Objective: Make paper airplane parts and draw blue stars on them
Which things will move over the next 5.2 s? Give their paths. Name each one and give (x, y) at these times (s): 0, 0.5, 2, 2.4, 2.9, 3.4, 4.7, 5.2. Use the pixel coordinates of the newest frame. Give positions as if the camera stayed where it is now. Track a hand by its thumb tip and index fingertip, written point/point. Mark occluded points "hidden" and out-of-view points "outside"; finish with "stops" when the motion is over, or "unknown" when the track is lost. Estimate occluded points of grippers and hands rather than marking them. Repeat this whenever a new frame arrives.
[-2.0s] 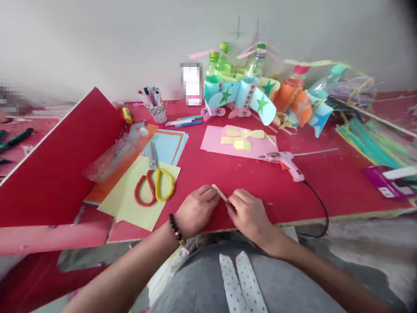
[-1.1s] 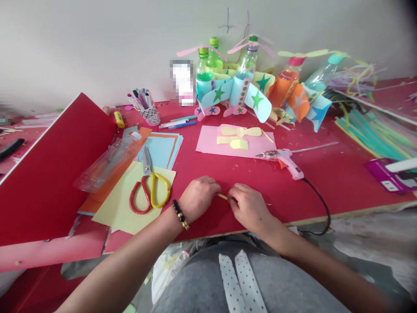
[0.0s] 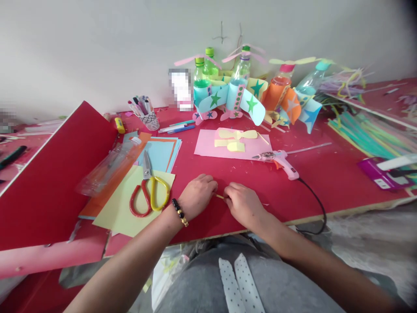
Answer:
thin rolled yellow paper stick: (220, 197) (219, 195) (210, 169) (210, 169) (211, 170) (210, 169) (211, 173) (211, 174)
left hand: (214, 190)/(214, 194) (214, 192)/(214, 194) (208, 165)/(207, 168) (209, 165)/(207, 167) (208, 167)/(208, 165) (211, 168)/(210, 169) (209, 174)/(215, 171) (208, 173)/(211, 175)
right hand: (228, 197)/(227, 199) (228, 196)/(226, 199) (214, 170)/(215, 175) (214, 170)/(215, 174) (215, 170)/(216, 174) (214, 171)/(214, 173) (212, 174)/(213, 176) (216, 174)/(218, 179)

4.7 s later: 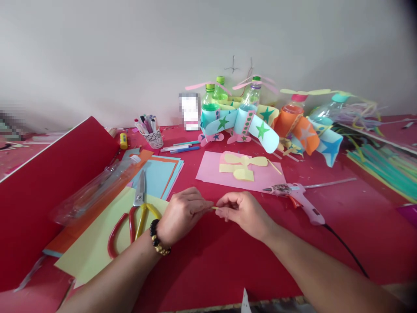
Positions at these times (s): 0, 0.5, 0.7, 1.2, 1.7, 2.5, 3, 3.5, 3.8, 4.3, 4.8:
thin rolled yellow paper stick: (214, 208) (214, 209) (213, 210) (212, 205) (214, 201) (274, 172) (273, 167) (269, 168) stops
yellow paper propeller cutout: (246, 160) (246, 160) (246, 160) (246, 160) (246, 160) hidden hidden hidden (236, 164) (214, 167) (214, 167)
left hand: (211, 209)/(219, 206) (211, 208)/(213, 210) (210, 209)/(211, 212) (198, 194)/(196, 196) (238, 181)/(235, 184) (268, 168)/(269, 168) (268, 161)/(274, 165) (259, 162)/(261, 159) (254, 154)/(255, 150) (235, 155)/(234, 152) (244, 161)/(243, 160)
right hand: (215, 210)/(217, 212) (220, 210)/(222, 217) (221, 210)/(221, 217) (223, 208)/(224, 215) (226, 204)/(225, 210) (214, 222)/(214, 218) (213, 219)/(211, 215) (214, 219)/(213, 217) stops

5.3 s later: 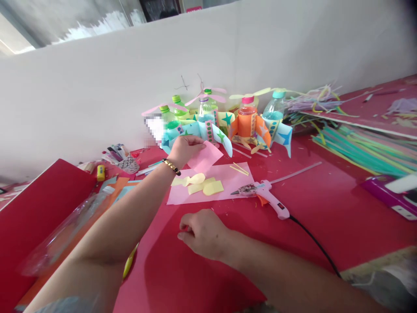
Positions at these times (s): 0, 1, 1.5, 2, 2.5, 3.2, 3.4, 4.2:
pink paper piece with a rounded end: (205, 158) (158, 237) (154, 243) (159, 238) (158, 238) (156, 240) (156, 229) (161, 209)
left hand: (207, 145)/(204, 145) (171, 203)/(176, 206) (178, 214)/(181, 215) (178, 219)/(180, 220) (178, 219)/(180, 220) (176, 217)/(176, 219) (169, 207)/(168, 209) (165, 202)/(165, 211)
right hand: (180, 235)/(182, 235) (186, 208)/(191, 213) (182, 216)/(188, 221) (188, 207)/(195, 214) (187, 208)/(194, 214) (188, 215)/(197, 221) (193, 205)/(199, 211) (198, 195)/(201, 199)

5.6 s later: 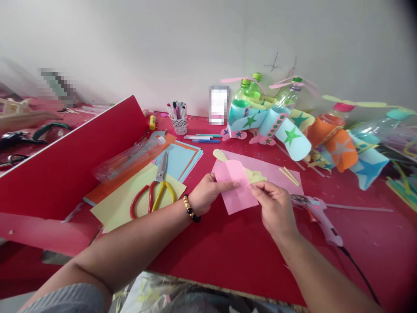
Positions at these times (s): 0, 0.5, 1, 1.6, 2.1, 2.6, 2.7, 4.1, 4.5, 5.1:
pink paper piece with a rounded end: (235, 185) (226, 175) (232, 183) (237, 192) (233, 187) (229, 181) (229, 182) (232, 187) stops
scissors with red and yellow handles: (160, 182) (160, 182) (158, 174) (162, 172) (168, 164) (309, 275) (300, 272) (283, 268) (282, 267) (283, 264)
left hand: (241, 184)/(241, 181) (234, 175)/(232, 176) (236, 186)/(234, 182) (242, 196)/(240, 191) unknown
right hand: (248, 186)/(250, 194) (217, 204)/(215, 205) (134, 211)/(138, 199) (150, 199)/(162, 176) (171, 198)/(176, 173) (307, 276)/(299, 279) (301, 270)/(295, 273) (284, 283)/(279, 285) (284, 287)/(277, 285) (280, 293)/(275, 280)

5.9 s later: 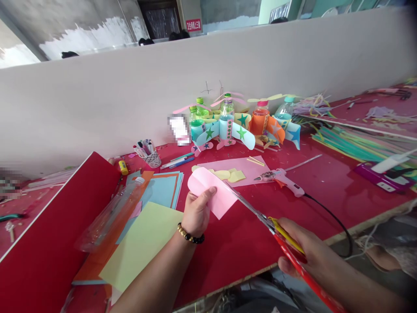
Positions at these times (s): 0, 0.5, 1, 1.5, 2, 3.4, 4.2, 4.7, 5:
pink paper piece with a rounded end: (212, 191) (213, 192) (213, 192) (213, 193) (214, 192) (214, 193) (218, 197) stops
left hand: (215, 187)/(210, 176) (214, 188)/(208, 176) (215, 188)/(210, 175) (215, 187)/(211, 176) (215, 188)/(210, 178) (216, 188)/(212, 179) (219, 192)/(216, 181) stops
right hand: (274, 261)/(278, 246) (275, 262)/(274, 238) (273, 255)/(277, 244) (272, 258)/(278, 245) (273, 249)/(277, 247) (272, 248)/(287, 255) (273, 252)/(280, 246) (269, 246)/(279, 246) (268, 246)/(280, 247)

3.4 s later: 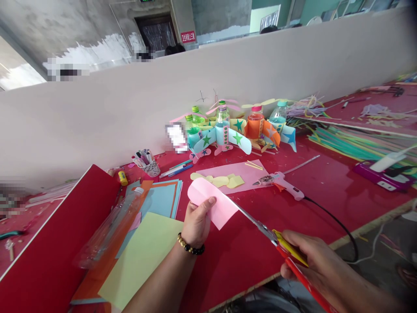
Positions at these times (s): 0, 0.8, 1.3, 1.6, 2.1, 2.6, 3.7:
pink paper piece with a rounded end: (212, 202) (216, 205) (217, 206) (217, 206) (219, 207) (223, 209) (227, 212)
scissors with red and yellow handles: (276, 241) (271, 236) (270, 234) (270, 235) (270, 235) (268, 232) (268, 231)
left hand: (213, 197)/(210, 187) (217, 201)/(214, 190) (219, 201)/(216, 190) (218, 202)/(216, 190) (220, 203)/(216, 189) (223, 205)/(220, 191) (227, 208)/(225, 194)
right hand: (273, 258)/(289, 264) (274, 262)/(281, 255) (268, 256)/(279, 255) (268, 256)/(281, 256) (270, 256)/(281, 253) (266, 257)/(280, 252) (270, 253)/(278, 249)

